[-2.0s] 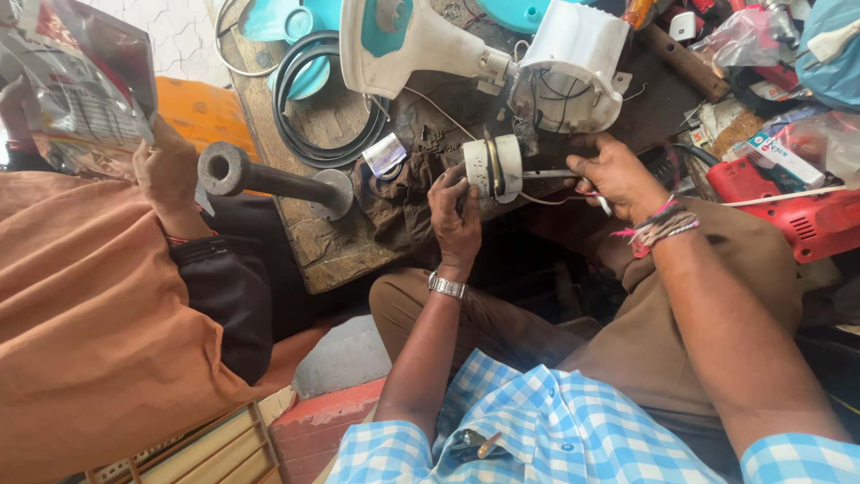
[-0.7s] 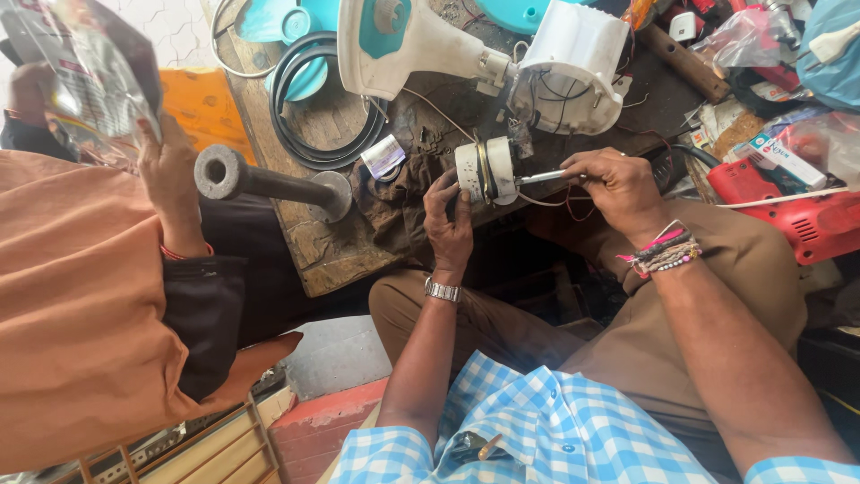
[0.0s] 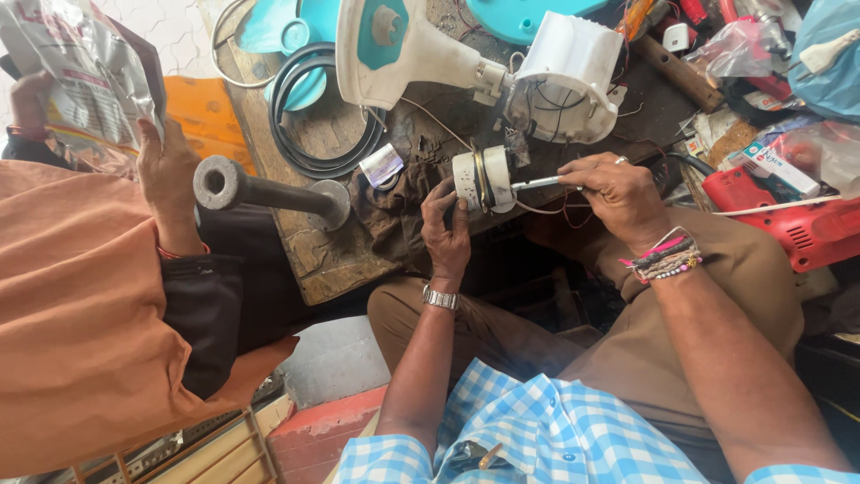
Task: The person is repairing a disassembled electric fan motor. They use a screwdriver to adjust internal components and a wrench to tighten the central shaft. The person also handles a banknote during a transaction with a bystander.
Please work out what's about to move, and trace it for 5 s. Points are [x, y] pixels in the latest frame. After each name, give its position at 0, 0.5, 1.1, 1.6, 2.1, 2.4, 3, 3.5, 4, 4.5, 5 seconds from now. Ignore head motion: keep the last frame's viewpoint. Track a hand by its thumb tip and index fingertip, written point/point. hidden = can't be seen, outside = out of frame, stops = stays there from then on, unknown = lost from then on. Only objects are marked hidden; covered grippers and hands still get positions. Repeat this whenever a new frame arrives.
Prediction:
white round fan motor: [482, 180] [484, 179] [500, 170] [497, 173] [497, 174] [497, 174] [497, 174] [507, 167] stops
metal T-handle socket wrench: [551, 181] [554, 182] [592, 173] [579, 175] [502, 240] [481, 251] [425, 253] [439, 242] [454, 221] [457, 206] [462, 209]
left hand: [465, 200]/[458, 193] [467, 201]/[460, 194] [466, 212]/[454, 196] [469, 198]/[464, 196] [491, 241]/[492, 221] [488, 267]/[496, 224] [439, 254]/[444, 242] [436, 251]/[410, 223] [453, 223]/[449, 217] [449, 209]/[452, 205] [452, 214]/[454, 207]
right hand: [584, 186]/[562, 176] [561, 161]/[553, 163] [596, 178]/[596, 163] [593, 171]/[590, 165] [530, 211]/[530, 201] [497, 253]/[482, 255] [502, 209]/[522, 165] [505, 178]/[537, 130] stops

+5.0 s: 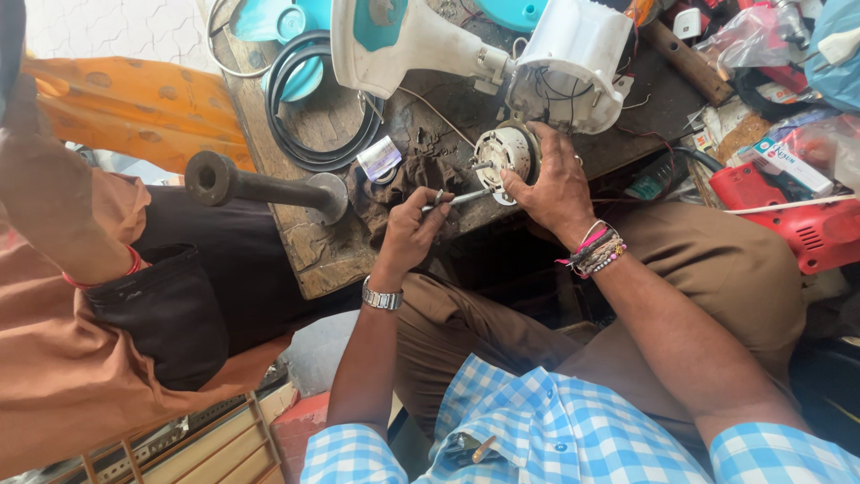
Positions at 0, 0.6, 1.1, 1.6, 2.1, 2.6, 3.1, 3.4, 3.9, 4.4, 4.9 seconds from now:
metal T-handle socket wrench: [456, 200] [465, 199] [419, 166] [437, 170] [439, 165] [413, 154] [402, 201] stops
left hand: [447, 206]/[449, 199] [458, 197]/[448, 213] [411, 172]/[405, 181] [425, 181]/[426, 163] [425, 155]/[432, 169] [388, 153]/[386, 179] [446, 173]/[436, 160] [472, 165]/[465, 161] [472, 152]/[467, 156] [472, 141]/[465, 159] [475, 164]/[469, 153]

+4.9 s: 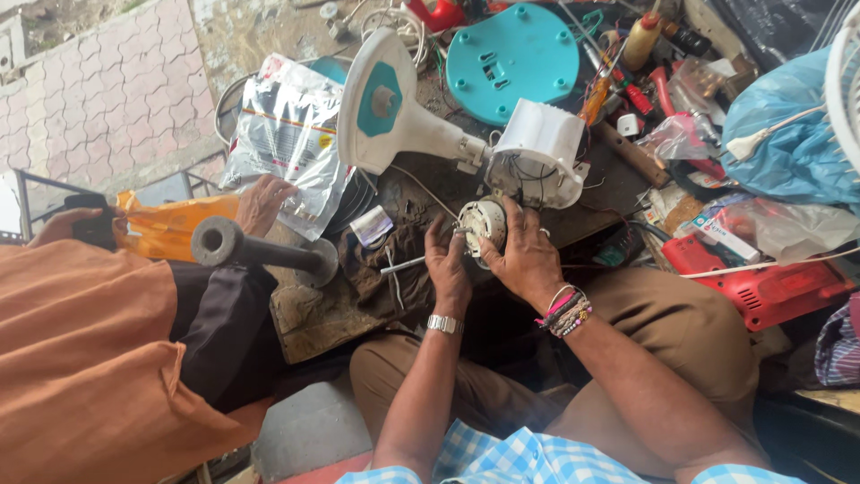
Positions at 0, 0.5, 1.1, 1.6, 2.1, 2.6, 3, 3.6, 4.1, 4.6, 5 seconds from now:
left hand: [459, 236]/[453, 226] [458, 231]/[452, 225] [457, 232]/[452, 226] [461, 238]/[453, 227] [455, 226]/[440, 212] [451, 208]/[445, 224] [454, 222]/[443, 228] [457, 225]/[446, 227] [433, 226]/[428, 215] [469, 253]/[458, 257] [467, 248]/[467, 260]

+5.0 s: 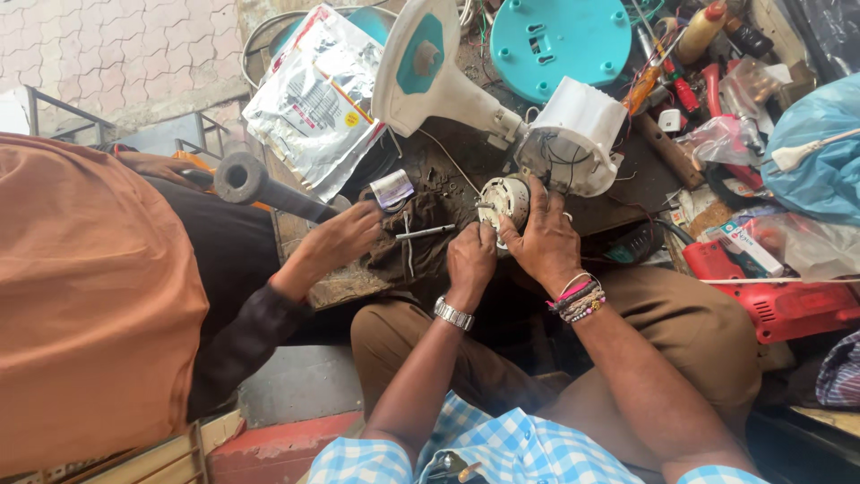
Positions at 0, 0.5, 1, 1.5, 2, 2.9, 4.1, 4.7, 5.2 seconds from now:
white round fan motor: [504, 206] [503, 202] [505, 203] [504, 203] [508, 204] [508, 203] [529, 204] [518, 206] [522, 208]
metal T-handle socket wrench: [423, 233] [423, 233] [423, 233] [423, 233] [423, 233] [453, 237] [496, 232] [478, 236] [492, 235]
left hand: [486, 223]/[483, 236] [482, 220]/[481, 231] [481, 215]/[487, 237] [472, 216]/[483, 248] [436, 226]/[433, 221] [427, 247]/[429, 233] [452, 243]/[459, 230] [458, 223]/[470, 227] [460, 264]/[475, 225]
right hand: [499, 222]/[535, 175] [496, 224]/[531, 173] [497, 219]/[536, 172] [498, 220]/[536, 173] [504, 219]/[541, 172] [505, 218]/[541, 170] [523, 218]/[567, 190] [511, 217]/[552, 187] [517, 214]/[555, 185]

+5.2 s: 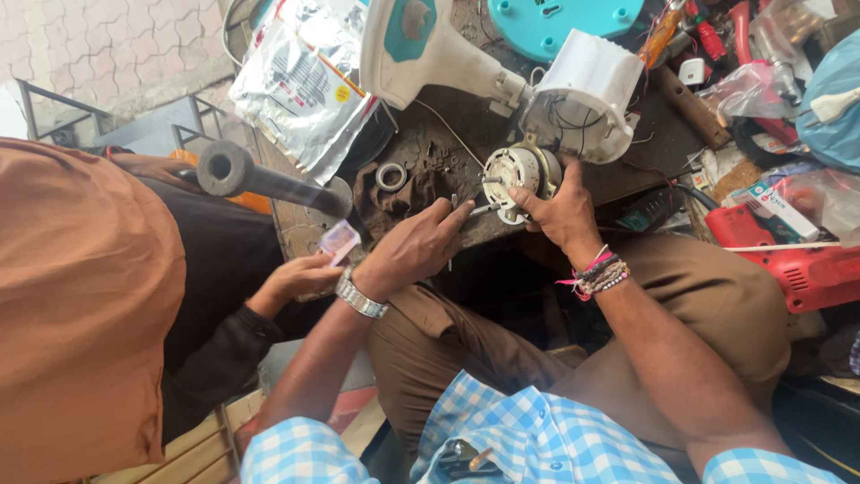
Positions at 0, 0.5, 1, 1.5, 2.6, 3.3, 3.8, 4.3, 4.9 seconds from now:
white round fan motor: [519, 179] [518, 178] [519, 178] [511, 179] [516, 174] [509, 179] [513, 178] [502, 176] [502, 172]
metal T-handle socket wrench: [477, 211] [475, 211] [470, 212] [460, 218] [408, 214] stops
folded purple banknote: [339, 242] [339, 242] [339, 242] [339, 242] hidden hidden hidden [354, 126] [342, 149]
left hand: [455, 242]/[468, 201] [460, 218]/[464, 194] [449, 232]/[462, 195] [446, 204]/[442, 237] [496, 213]/[489, 227] outside outside [339, 160]/[330, 159] [434, 180]/[422, 171]
right hand: [513, 186]/[554, 152] [512, 190]/[555, 151] [512, 188]/[552, 151] [504, 196]/[547, 156] [509, 187]/[560, 154] [505, 191]/[552, 154] [506, 198]/[551, 156] [497, 189]/[541, 148] [496, 186]/[541, 144]

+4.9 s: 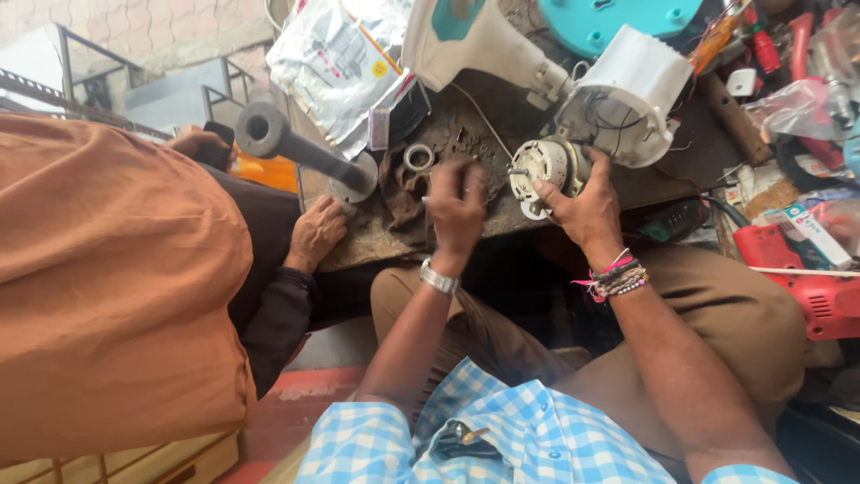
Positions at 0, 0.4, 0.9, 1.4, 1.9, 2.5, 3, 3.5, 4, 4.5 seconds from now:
metal T-handle socket wrench: [427, 200] [427, 200] [427, 200] [427, 200] [483, 205] [498, 212] [520, 215] [553, 205] [534, 211] [537, 212]
left hand: [475, 172]/[464, 161] [528, 195]/[518, 203] [526, 192]/[519, 200] [459, 198]/[437, 183] [465, 208]/[449, 201] [459, 207]/[449, 207] [479, 220]/[475, 208] [488, 222]/[507, 205] [492, 222]/[498, 165] [493, 208]/[496, 195]

